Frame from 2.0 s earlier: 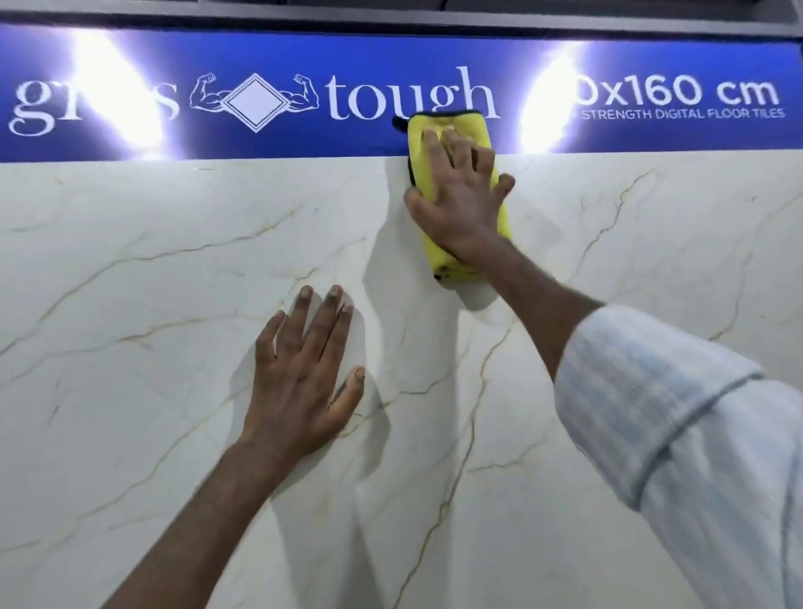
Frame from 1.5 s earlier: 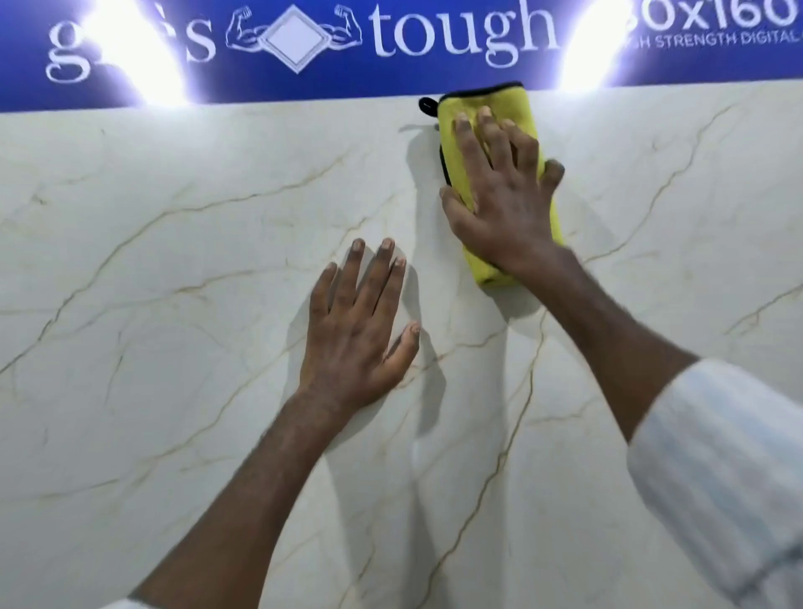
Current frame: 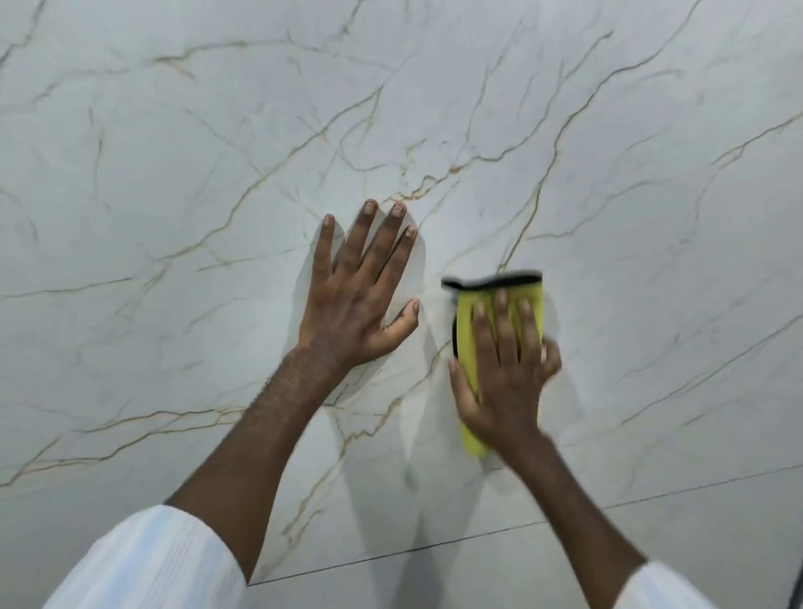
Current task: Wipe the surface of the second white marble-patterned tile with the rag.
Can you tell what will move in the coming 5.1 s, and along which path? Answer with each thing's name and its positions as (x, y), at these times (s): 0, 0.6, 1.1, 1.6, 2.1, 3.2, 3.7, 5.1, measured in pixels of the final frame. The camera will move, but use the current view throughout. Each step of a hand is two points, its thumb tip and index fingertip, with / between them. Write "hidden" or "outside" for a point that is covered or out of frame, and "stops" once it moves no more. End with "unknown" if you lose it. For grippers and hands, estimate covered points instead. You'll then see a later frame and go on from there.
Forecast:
yellow rag with black trim: (498, 360) (483, 363) (455, 414) (418, 533) (412, 183) (380, 83) outside (264, 201)
left hand: (406, 290)/(396, 219) (364, 375)/(362, 318) (364, 373)/(362, 317) (316, 372)/(305, 314) (267, 159)/(237, 69) (181, 69)/outside (179, 76)/outside (165, 270)/(142, 197)
right hand: (456, 354)/(486, 302) (436, 364)/(464, 314) (405, 402)/(424, 351) (379, 528)/(391, 482) (361, 206)/(392, 127) (316, 89)/outside outside (216, 222)/(226, 143)

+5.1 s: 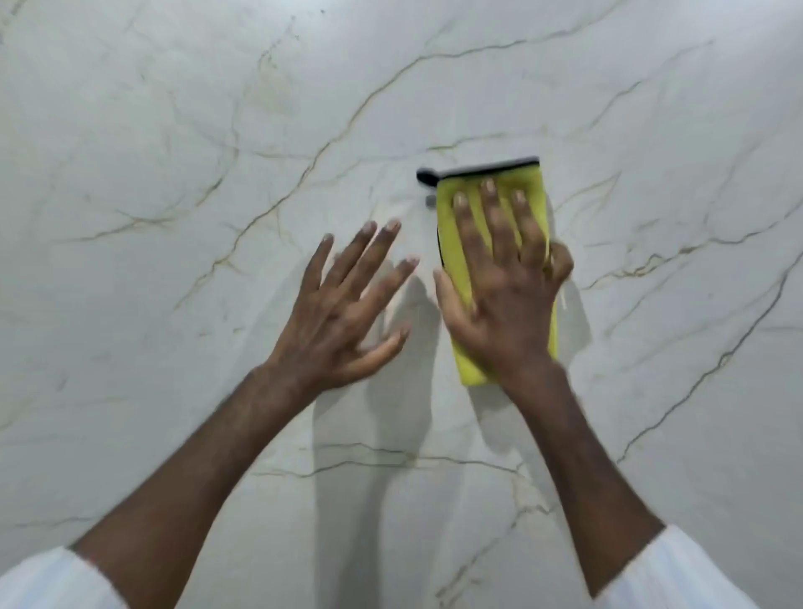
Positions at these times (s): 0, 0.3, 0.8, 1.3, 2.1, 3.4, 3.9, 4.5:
yellow rag with black trim: (496, 270) (490, 421) (458, 576) (440, 496) (365, 559) (353, 221) (334, 147) (299, 125)
left hand: (397, 321)/(394, 258) (362, 441)/(361, 377) (360, 439)/(361, 381) (324, 495)/(328, 443) (275, 520)/(286, 466) (227, 294)/(224, 231) (237, 205)/(221, 135) (179, 168)/(161, 93)
right hand: (446, 283)/(474, 218) (441, 405)/(467, 352) (419, 558)/(433, 508) (397, 483)/(422, 438) (332, 546)/(351, 506) (309, 237)/(330, 167) (283, 146)/(299, 64) (241, 118)/(258, 36)

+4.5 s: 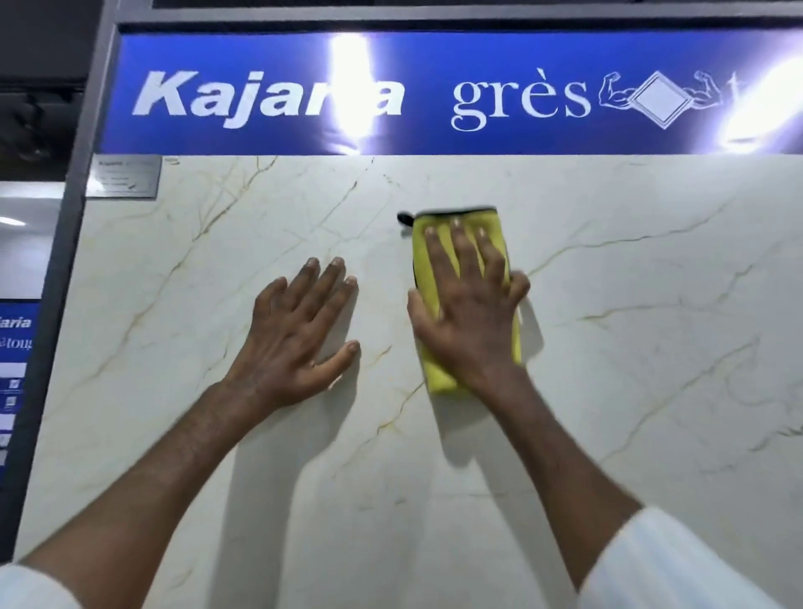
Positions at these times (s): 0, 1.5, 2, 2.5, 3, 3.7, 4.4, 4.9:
yellow rag with black trim: (465, 299) (374, 482) (367, 589) (381, 553) outside outside outside outside
left hand: (347, 334)/(339, 272) (272, 458)/(267, 390) (273, 468)/(266, 401) outside/(294, 530) outside/(288, 527) outside outside (145, 596)/(160, 524)
right hand: (415, 293)/(434, 232) (333, 471)/(351, 408) (326, 571)/(348, 507) (332, 558)/(365, 497) outside/(348, 547) outside outside/(264, 572) outside

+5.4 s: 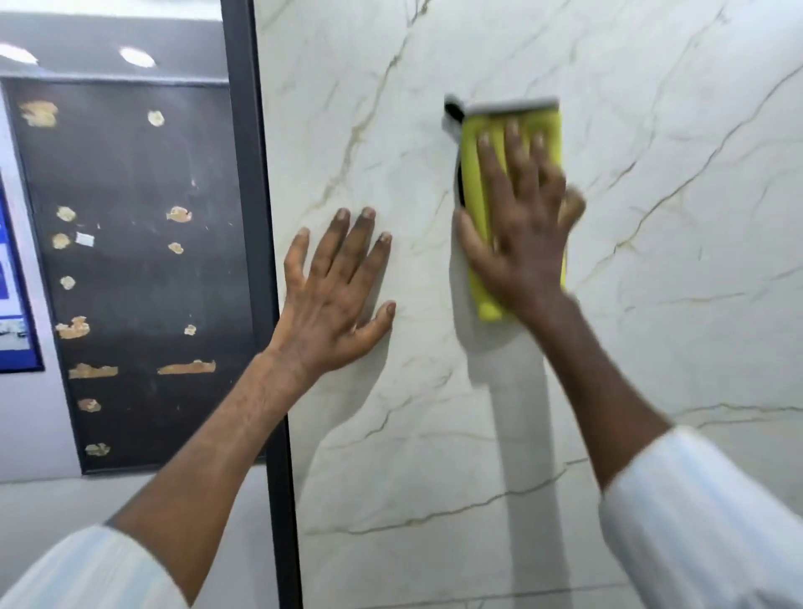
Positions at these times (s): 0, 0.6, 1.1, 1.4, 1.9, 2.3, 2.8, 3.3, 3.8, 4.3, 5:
yellow rag with black trim: (512, 207) (520, 2) (491, 176) outside outside (430, 109) (406, 75) (414, 349) (411, 537) (410, 447) (340, 530)
left hand: (385, 292)/(373, 226) (367, 182)/(351, 105) (365, 187)/(352, 110) (364, 189)/(352, 116) (362, 193)/(350, 124) (351, 224)/(353, 162) (334, 239)/(327, 173) (328, 345)/(323, 287) (332, 347)/(324, 290) (319, 341)/(298, 288) (300, 341)/(298, 337)
right hand: (463, 212)/(493, 141) outside (439, 154)/(459, 78) outside outside (379, 108)/(396, 22) (357, 80)/outside (372, 334)/(390, 271) (376, 529)/(389, 476) (370, 460)/(392, 411) (304, 529)/(320, 476)

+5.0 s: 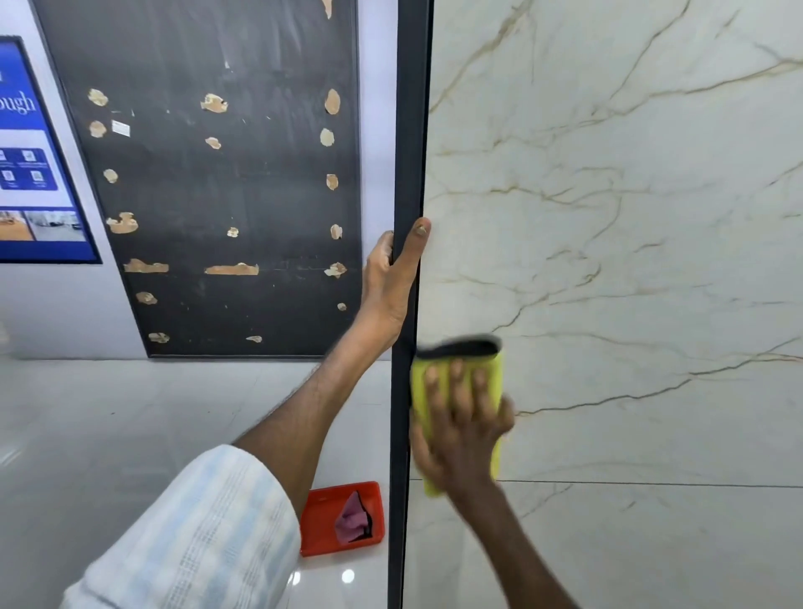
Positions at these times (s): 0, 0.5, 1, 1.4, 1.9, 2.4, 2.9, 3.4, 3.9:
yellow rag with black trim: (457, 413) (513, 219) (482, 298) outside (487, 404) (494, 291) (452, 437) (442, 542) outside
left hand: (430, 226)/(418, 223) (431, 208)/(411, 219) (391, 80)/(390, 100) (389, 104)/(390, 101) (392, 99)/(395, 93) (396, 324)/(405, 323) (399, 429)/(407, 423) (398, 536)/(404, 510) (393, 599)/(400, 583)
right hand: (417, 410)/(438, 364) (452, 203)/(491, 118) (432, 293)/(448, 227) outside (450, 401)/(463, 364) (447, 289)/(479, 232) (414, 444)/(429, 402) (407, 537)/(425, 511) outside

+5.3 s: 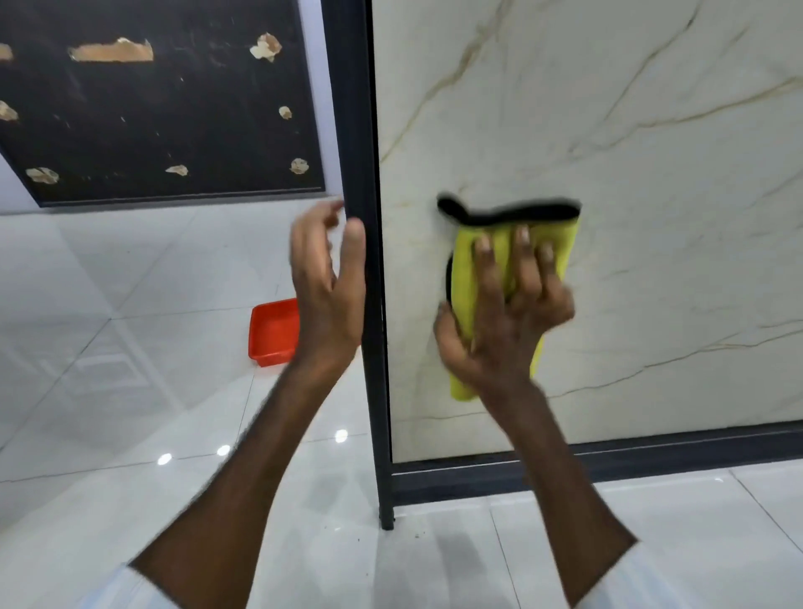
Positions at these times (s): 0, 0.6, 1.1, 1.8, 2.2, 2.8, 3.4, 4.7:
yellow rag with black trim: (508, 296) (577, 88) outside outside (741, 9) (609, 290) (582, 377) (714, 261)
left hand: (355, 196)/(341, 181) (407, 26)/outside outside (564, 67)/outside (566, 77)/outside (532, 257)/(548, 176) (524, 306)/(521, 238) (685, 50)/outside
right hand: (442, 294)/(483, 227) (491, 67)/outside outside outside (635, 36)/outside (543, 295)/(598, 245) (526, 370)/(571, 329) (639, 259)/(701, 183)

